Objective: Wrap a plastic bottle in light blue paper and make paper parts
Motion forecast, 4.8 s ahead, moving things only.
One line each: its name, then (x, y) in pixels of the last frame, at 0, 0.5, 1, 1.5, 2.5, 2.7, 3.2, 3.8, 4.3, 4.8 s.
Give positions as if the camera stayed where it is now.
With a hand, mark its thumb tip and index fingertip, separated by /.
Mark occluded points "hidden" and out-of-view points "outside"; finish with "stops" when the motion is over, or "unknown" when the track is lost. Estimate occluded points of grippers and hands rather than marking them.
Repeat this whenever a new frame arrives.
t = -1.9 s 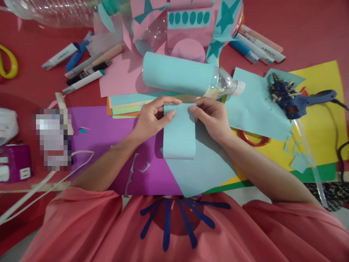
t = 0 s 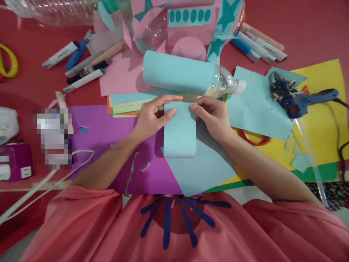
light blue paper strip: (180, 130) (180, 130) (179, 139) (192, 108) (185, 84) (185, 84) (188, 81) (189, 80) (189, 81) (185, 89)
left hand: (177, 111)/(181, 105) (178, 111)/(182, 106) (178, 120)/(185, 113) (177, 120)/(180, 97) (154, 94)/(140, 67) (153, 93)/(140, 80) (154, 92)/(155, 87) (156, 96)/(156, 77) (157, 99)/(156, 71) (150, 96)/(154, 70)
right hand: (187, 104)/(194, 114) (187, 104)/(193, 113) (185, 114)/(186, 120) (218, 86)/(217, 101) (219, 90)/(208, 93) (218, 89)/(208, 92) (220, 87)/(211, 94) (221, 86)/(212, 94) (221, 86)/(213, 94) (218, 82)/(217, 96)

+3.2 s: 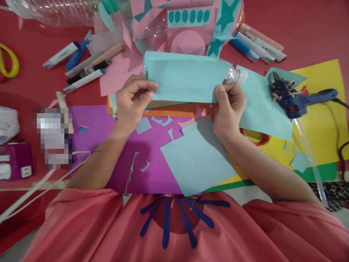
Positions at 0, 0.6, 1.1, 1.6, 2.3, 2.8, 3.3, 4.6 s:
light blue paper strip: (187, 81) (188, 80) (188, 82) (184, 89) (181, 120) (182, 129) (181, 121) (180, 128)
black and silver pen: (89, 71) (89, 71) (89, 71) (89, 71) (89, 71) (84, 72) hidden (210, 128)
left hand: (154, 92)/(155, 87) (155, 96)/(155, 77) (157, 99)/(155, 71) (149, 96)/(153, 70) (187, 153)/(199, 138) (186, 153)/(198, 138) (187, 155)/(199, 137) (193, 171)/(202, 150)
right hand: (219, 87)/(210, 94) (221, 87)/(212, 94) (220, 86)/(213, 94) (217, 82)/(216, 96) (179, 101)/(180, 101) (102, 65)/(104, 69) unknown

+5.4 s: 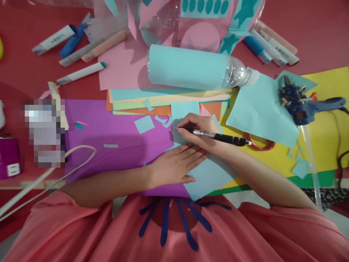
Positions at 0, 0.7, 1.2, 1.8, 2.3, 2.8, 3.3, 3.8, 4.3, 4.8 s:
black and silver pen: (214, 135) (211, 136) (212, 135) (210, 137) (211, 136) (216, 133) (220, 131) (222, 131) (225, 129) (245, 122)
right hand: (177, 131)/(180, 133) (177, 131)/(179, 136) (178, 128)/(178, 133) (178, 129)/(177, 132) (180, 127)/(180, 130) (184, 122)/(185, 127) (187, 120)/(189, 125) (189, 120)/(192, 123) (192, 118)/(195, 123) (203, 114)/(206, 118)

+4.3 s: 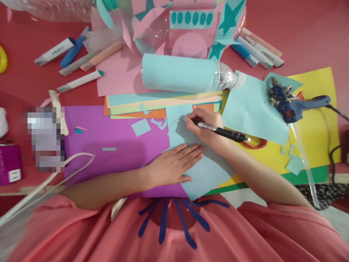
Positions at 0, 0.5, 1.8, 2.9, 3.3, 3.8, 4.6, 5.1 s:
black and silver pen: (216, 130) (233, 123) (234, 106) (228, 110) (229, 108) (230, 107) (228, 103) (230, 127)
left hand: (191, 178)/(202, 155) (192, 177)/(202, 155) (191, 170)/(200, 156) stops
right hand: (187, 120)/(190, 125) (196, 116)/(200, 120) (197, 112)/(209, 118) (191, 113)/(201, 118) (192, 113)/(203, 118) (194, 113)/(206, 118) (198, 118)/(208, 121) (198, 105)/(189, 106)

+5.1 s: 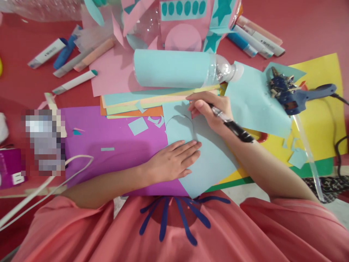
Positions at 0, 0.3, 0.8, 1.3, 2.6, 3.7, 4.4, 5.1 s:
light blue paper strip: (179, 127) (179, 126) (179, 130) (178, 128) (181, 128) (163, 114) stops
black and silver pen: (227, 122) (207, 123) (207, 127) (197, 131) (223, 125) (190, 143) stops
scissors with red and yellow handles: (261, 137) (261, 137) (261, 137) (261, 137) (261, 137) (261, 137) (261, 137) (244, 116)
light blue paper sheet: (257, 102) (257, 102) (257, 102) (257, 102) (257, 102) (257, 102) (257, 102) (265, 90)
left hand: (191, 168)/(198, 153) (191, 168)/(199, 153) (191, 169)/(199, 153) (192, 169)/(199, 154) (175, 134)/(180, 132) (168, 124)/(170, 125) stops
right hand: (194, 100)/(185, 102) (191, 104)/(181, 102) (181, 120)/(179, 105) (177, 123)/(177, 106) (193, 110)/(204, 94) (256, 128)/(249, 123) (246, 145)/(238, 139) (252, 126)/(253, 125)

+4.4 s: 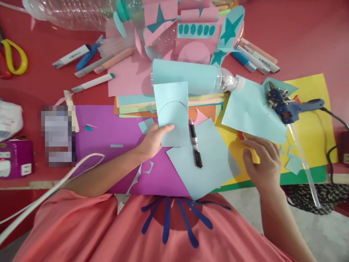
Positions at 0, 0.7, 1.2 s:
scissors with red and yellow handles: (242, 136) (246, 121) (235, 146)
light blue paper sheet: (252, 110) (265, 99) (251, 109)
right hand: (247, 148)/(241, 142) (253, 131)/(254, 131) (239, 167)/(236, 161)

